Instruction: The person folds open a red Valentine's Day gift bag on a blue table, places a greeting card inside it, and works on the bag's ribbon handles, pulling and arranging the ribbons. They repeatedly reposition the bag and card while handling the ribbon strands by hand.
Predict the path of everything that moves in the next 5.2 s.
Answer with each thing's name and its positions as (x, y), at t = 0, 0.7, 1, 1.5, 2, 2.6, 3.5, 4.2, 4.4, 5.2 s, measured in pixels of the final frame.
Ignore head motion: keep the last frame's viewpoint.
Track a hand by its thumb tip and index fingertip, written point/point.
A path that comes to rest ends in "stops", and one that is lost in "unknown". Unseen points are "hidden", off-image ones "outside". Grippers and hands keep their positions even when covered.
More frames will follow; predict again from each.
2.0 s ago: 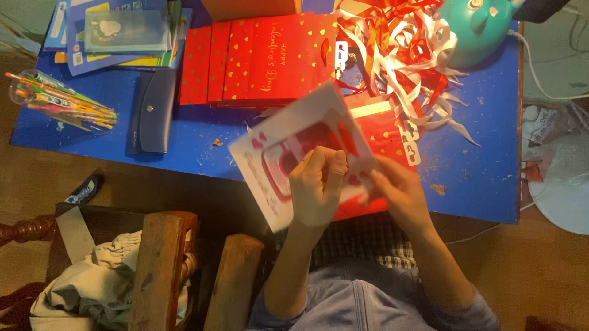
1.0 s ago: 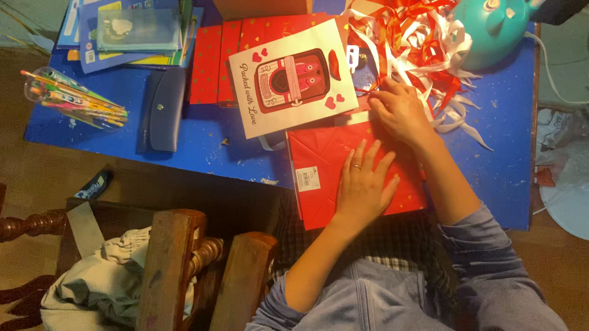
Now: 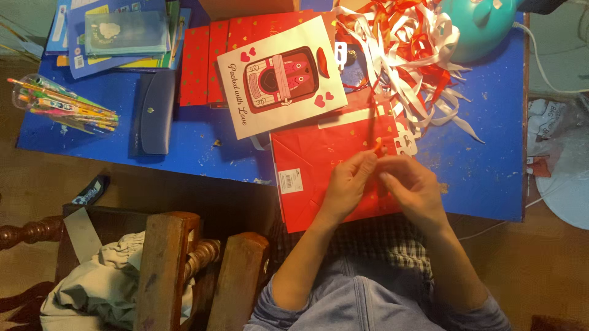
red gift bag with gold hearts: (337, 173) (337, 173) (337, 173) (337, 173) (337, 173) (337, 173) (337, 173) (339, 173) (332, 175) (321, 173)
red ribbon: (375, 138) (385, 144) (375, 144) (353, 143) (355, 151) (365, 152) (359, 154) (436, 200) (434, 205) (434, 200)
left hand: (371, 158)/(383, 155) (397, 180)/(402, 165) (395, 189)/(401, 174) (379, 174)/(381, 170) (393, 181)/(395, 169) (399, 182)/(399, 172) (396, 178)/(391, 174) (400, 175)/(386, 140) (374, 173)/(368, 157) (354, 169)/(351, 169)
right hand: (384, 178)/(378, 165) (394, 194)/(398, 181) (394, 199)/(398, 186) (396, 191)/(388, 183) (419, 176)/(411, 169) (410, 176)/(405, 168) (455, 163)/(441, 164) (541, 174)/(535, 175) (466, 157)/(466, 157) (365, 175)/(364, 169)

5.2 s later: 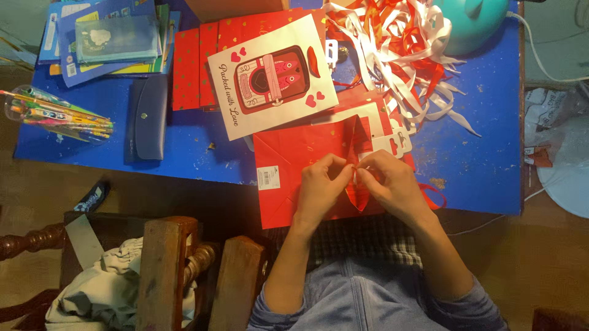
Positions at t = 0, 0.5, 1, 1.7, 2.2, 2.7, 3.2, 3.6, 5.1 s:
red ribbon: (433, 195) (434, 190) (432, 190) (359, 179) (340, 169) (323, 163) (321, 163) (321, 160) (349, 184)
left hand: (351, 166)/(348, 166) (349, 174)/(350, 166) (351, 180)/(356, 177) (351, 178)/(351, 164) (332, 156)/(332, 156) (337, 161)/(342, 167) (318, 156)/(324, 152) (320, 156)/(325, 151) (352, 154)/(352, 146)
right hand: (362, 172)/(361, 166) (360, 187)/(360, 182) (361, 182)/(364, 179) (363, 184)/(362, 179) (365, 185)/(360, 180) (365, 185)/(360, 177) (368, 181)/(361, 179) (363, 180)/(360, 170) (370, 168)/(373, 137)

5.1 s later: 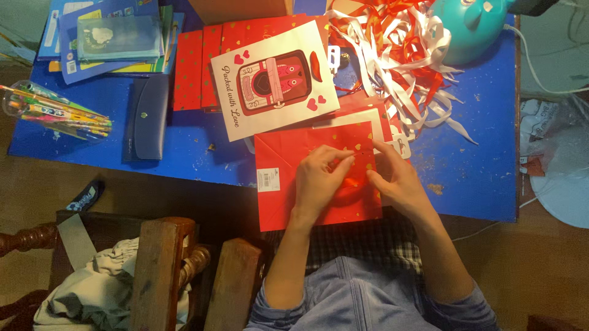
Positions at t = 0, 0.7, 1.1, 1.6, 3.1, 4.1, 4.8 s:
red ribbon: (347, 188) (347, 189) (345, 187) (341, 184) (344, 168) (346, 169) (349, 168)
left hand: (351, 158)/(351, 151) (352, 165)/(351, 158) (344, 161)/(344, 156) (340, 153)/(336, 155) (326, 161)/(331, 148) (335, 167)/(338, 155) (341, 172)/(344, 158)
right hand: (368, 173)/(371, 143) (377, 168)/(363, 155) (363, 157)/(358, 153) (380, 152)/(375, 150) (399, 149)/(398, 145) (376, 159)/(376, 147) (367, 164)/(367, 155)

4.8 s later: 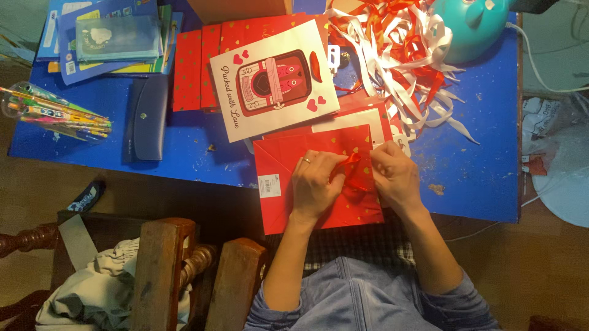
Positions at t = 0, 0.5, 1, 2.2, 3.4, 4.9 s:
red gift bag with gold hearts: (318, 179) (319, 179) (318, 179) (325, 180) (321, 187) (329, 157)
red ribbon: (350, 168) (350, 168) (352, 167) (385, 156) (356, 167) hidden
left hand: (341, 172)/(344, 158) (349, 171)/(346, 157) (352, 169)/(347, 157) (401, 196)/(366, 154) (360, 193)/(345, 156) (379, 185)/(375, 164)
right hand: (367, 164)/(368, 155) (371, 164)/(368, 150) (371, 164)/(368, 147) (410, 148)/(405, 146) (377, 174)/(359, 159) (385, 163)/(381, 164)

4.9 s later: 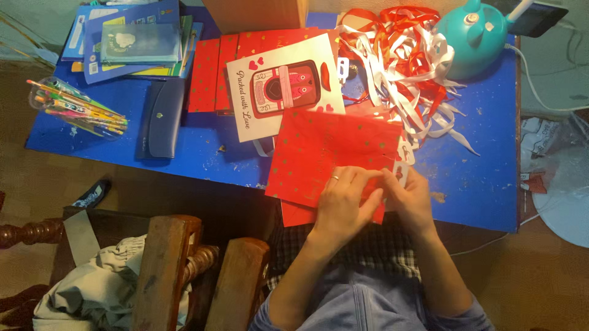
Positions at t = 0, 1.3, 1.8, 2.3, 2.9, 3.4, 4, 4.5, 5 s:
red gift bag with gold hearts: (333, 164) (325, 161) (326, 160) (324, 161) (319, 157) stops
red ribbon: (433, 97) (428, 102) (436, 108) (429, 128) (416, 141) stops
left hand: (382, 192)/(378, 171) (361, 185)/(353, 178) (358, 185)/(352, 177) (353, 186)/(345, 182) (348, 188)/(342, 183) (356, 190)/(347, 188) (350, 187)/(350, 182) (351, 189)/(351, 182) (347, 182)/(346, 179)
right hand: (387, 173)/(384, 174) (432, 129)/(428, 117) (438, 142)/(442, 133) (388, 172)/(385, 166) (359, 192)/(358, 179) (362, 194)/(359, 180) (365, 192)/(359, 175) (364, 189)/(360, 172) (363, 187)/(358, 172)

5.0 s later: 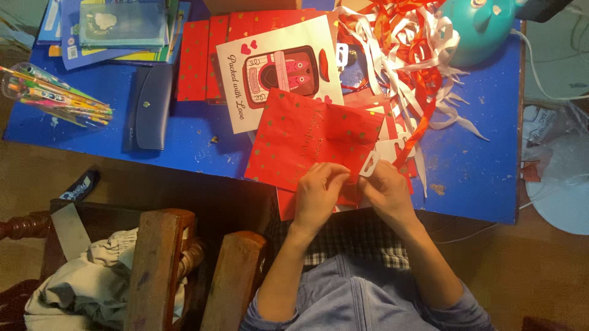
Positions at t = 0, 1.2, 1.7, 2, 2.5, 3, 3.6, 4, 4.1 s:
red ribbon: (419, 133) (338, 182) (314, 178) (325, 189) (316, 179) (329, 194) (313, 197) (334, 196) (335, 191)
left hand: (345, 173)/(343, 170) (339, 177)/(339, 167) (327, 164)/(327, 165) (350, 185)/(344, 165) (330, 165)/(324, 163) (341, 181)/(341, 176) (285, 180)/(286, 169) (321, 154)/(323, 147) (340, 146)/(340, 142)
right hand: (360, 179)/(355, 163) (364, 190)/(357, 178) (362, 191)/(355, 176) (361, 191)/(357, 181) (362, 191)/(360, 187) (362, 186)/(361, 170) (377, 172)/(379, 161) stops

